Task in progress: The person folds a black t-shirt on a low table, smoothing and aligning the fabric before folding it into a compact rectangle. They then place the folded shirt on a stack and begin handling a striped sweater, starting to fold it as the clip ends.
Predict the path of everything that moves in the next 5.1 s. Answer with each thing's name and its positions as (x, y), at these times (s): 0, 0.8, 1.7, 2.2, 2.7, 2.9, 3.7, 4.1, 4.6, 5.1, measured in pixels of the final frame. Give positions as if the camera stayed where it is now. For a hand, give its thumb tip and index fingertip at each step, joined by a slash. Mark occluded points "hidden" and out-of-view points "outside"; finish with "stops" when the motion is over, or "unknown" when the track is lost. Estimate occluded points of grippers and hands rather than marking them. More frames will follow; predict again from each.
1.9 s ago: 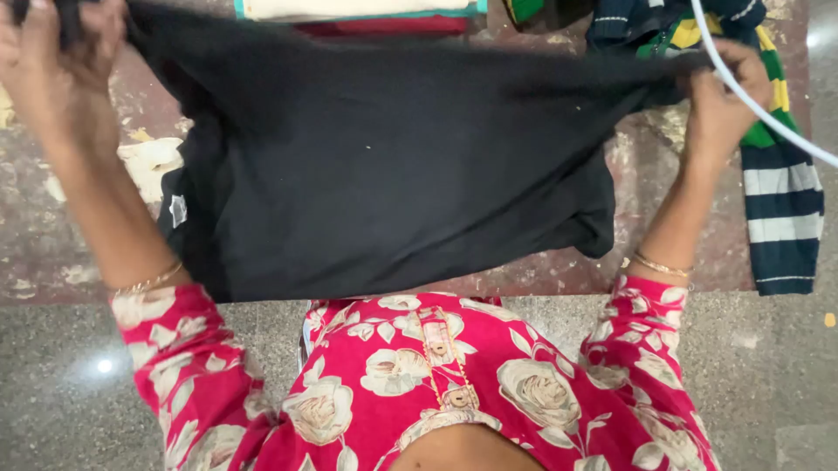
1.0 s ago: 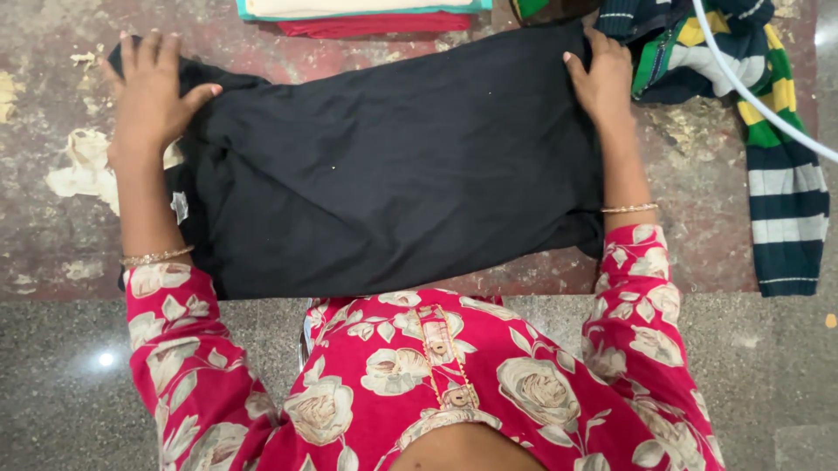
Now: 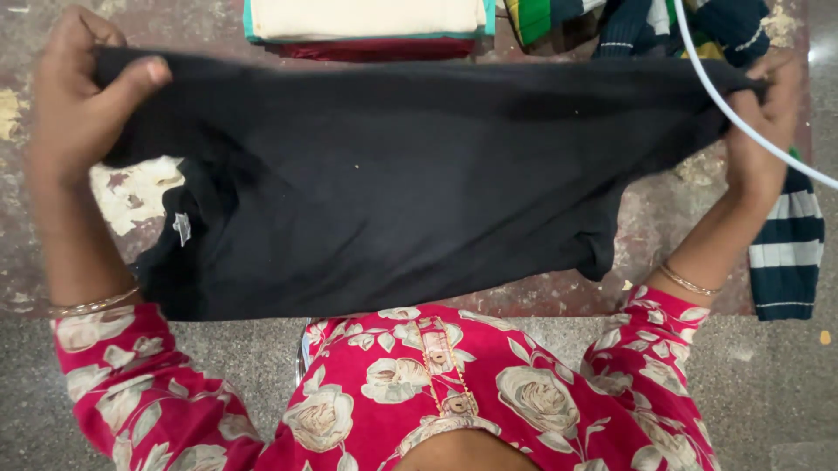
black t-shirt: (399, 177) (401, 117) (404, 123) (413, 157) (414, 156) (414, 157) (418, 148) (413, 129) (413, 121) (413, 118)
left hand: (151, 82)/(117, 69) (132, 33)/outside (138, 227)/(112, 226) (199, 276)/(162, 252) (187, 315)/(172, 262) (162, 308)/(135, 260) (96, 280)/(47, 259) (79, 175)/(39, 158) (231, 229)/(183, 184) (162, 228)/(150, 223)
right hand: (739, 103)/(753, 87) (687, 47)/(718, 7) (659, 199)/(680, 198) (655, 228)/(666, 220) (628, 254)/(659, 223) (628, 266)/(656, 259) (693, 244)/(699, 241) (713, 207)/(728, 190) (618, 215)/(651, 188) (654, 189)/(665, 183)

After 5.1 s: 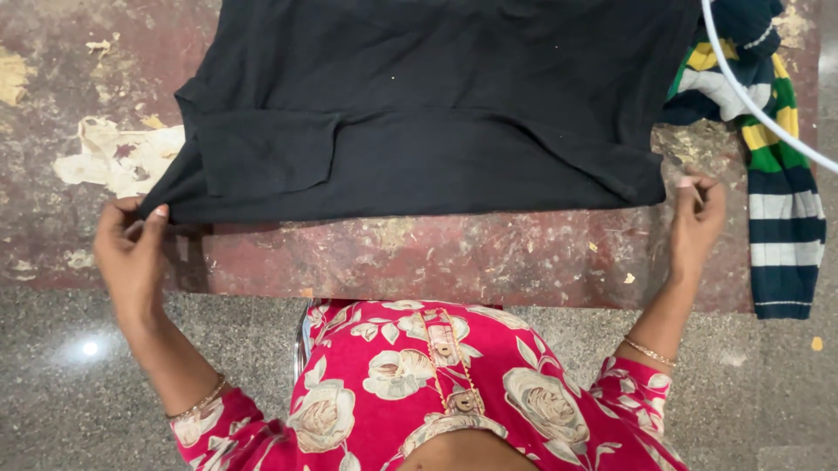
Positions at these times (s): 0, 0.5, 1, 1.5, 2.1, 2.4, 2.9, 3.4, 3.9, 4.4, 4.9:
black t-shirt: (426, 105) (427, 105) (424, 105) (424, 105) (426, 111) (427, 137) (418, 167) (431, 165) (432, 160) (427, 154) (425, 162)
left hand: (164, 211)/(152, 206) (164, 213)/(154, 209) (164, 214)/(155, 211) (162, 212)/(155, 209) (176, 214)/(162, 209) (118, 238)/(113, 238) (189, 189)/(162, 169) (259, 29)/outside (232, 13)/outside unknown
right hand: (673, 187)/(684, 182) (629, 185)/(640, 166) (692, 127)/(702, 124) (653, 198)/(674, 194) (640, 197)/(660, 187) (718, 225)/(719, 214) (670, 217)/(686, 196) (669, 86)/(684, 58) (664, 47)/(678, 22) (657, 32)/(670, 24) (701, 79)/(689, 64)

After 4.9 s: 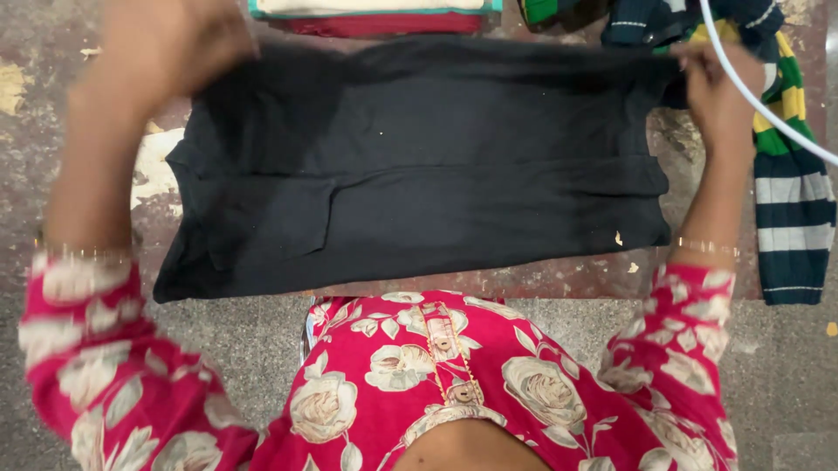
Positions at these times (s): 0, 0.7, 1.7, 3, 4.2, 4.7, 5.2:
black t-shirt: (419, 162) (418, 187) (414, 175) (411, 177) (405, 178) (408, 184) (411, 184)
left hand: (242, 58)/(221, 37) (230, 119)/(208, 95) (208, 125)/(163, 83) (169, 121)/(122, 75) (116, 104)/(101, 84) (182, 202)/(195, 189) (201, 113)/(164, 100)
right hand: (696, 71)/(684, 56) (650, 117)/(664, 103) (612, 127)/(656, 89) (595, 150)/(619, 115) (601, 139)/(608, 126) (635, 123)/(639, 128) (639, 121)/(649, 108)

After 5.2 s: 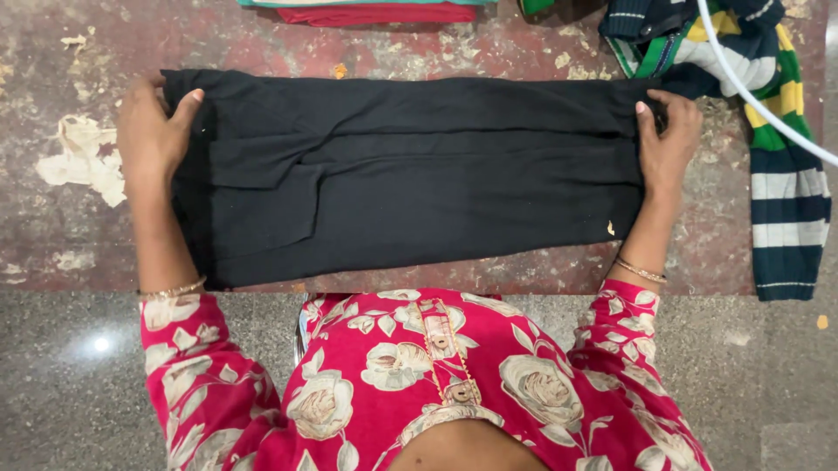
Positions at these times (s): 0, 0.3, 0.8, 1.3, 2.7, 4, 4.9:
black t-shirt: (411, 173) (413, 169) (414, 162) (410, 162) (387, 126) (383, 136) (385, 139)
left hand: (197, 98)/(159, 83) (169, 62)/(151, 47) (181, 69)/(131, 37) (163, 83)/(133, 71) (160, 232)/(126, 218) (111, 233)/(97, 217) (108, 222)/(94, 204)
right hand: (643, 110)/(653, 97) (661, 101)/(670, 92) (650, 95)/(676, 68) (637, 100)/(653, 85) (626, 170)/(642, 161) (636, 196)/(649, 178) (646, 139)/(654, 146)

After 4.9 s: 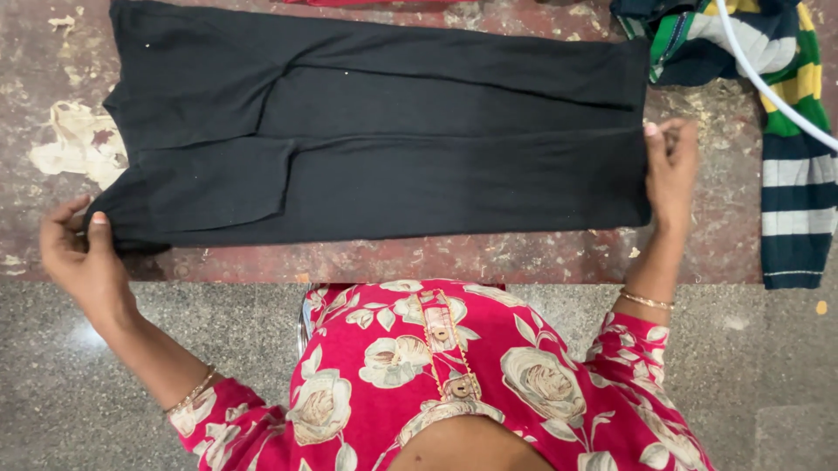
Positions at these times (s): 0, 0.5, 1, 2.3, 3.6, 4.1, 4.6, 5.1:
left hand: (103, 222)/(87, 205) (123, 227)/(105, 217) (139, 245)/(110, 229) (227, 39)/(195, 11) (166, 202)/(141, 188) (152, 220)/(128, 217) (128, 223)/(116, 227) (107, 235)/(87, 220)
right hand: (650, 129)/(659, 136) (646, 162)/(660, 157) (653, 189)/(676, 174) (647, 179)/(655, 171) (640, 183)/(656, 181) (635, 183)/(651, 180) (636, 183)/(648, 186) (657, 203)/(663, 195)

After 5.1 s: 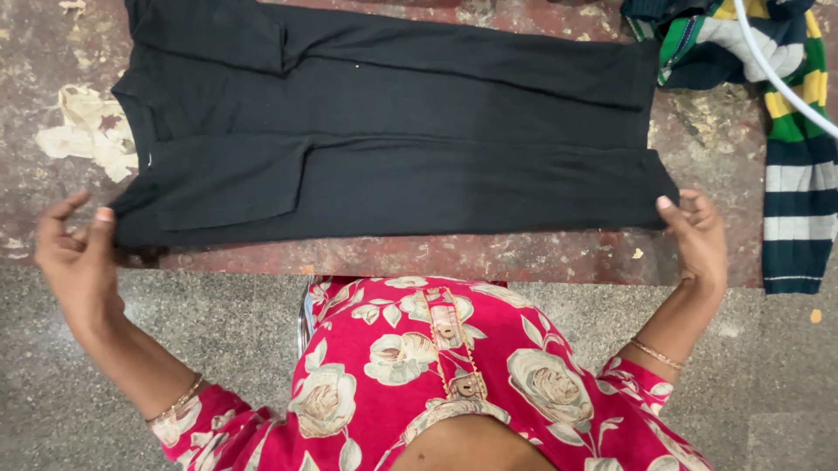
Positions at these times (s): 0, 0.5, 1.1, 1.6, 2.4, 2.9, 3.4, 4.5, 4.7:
black t-shirt: (390, 128) (388, 135) (388, 132) (384, 134) (387, 109) (385, 109) (388, 112) (389, 125) (390, 125)
left hand: (107, 218)/(86, 202) (101, 234)/(83, 228) (59, 125)/(32, 101) (181, 33)/outside (157, 37)/outside (160, 229)/(108, 218) (147, 248)/(125, 252) (206, 222)/(174, 203) (184, 209)/(176, 210)
right hand: (661, 203)/(667, 196) (665, 226)/(675, 209) (681, 159)/(698, 171) (626, 56)/(633, 29) (624, 27)/outside (649, 181)/(653, 185) (674, 185)/(683, 185) (646, 200)/(654, 197) (661, 201)/(669, 196)

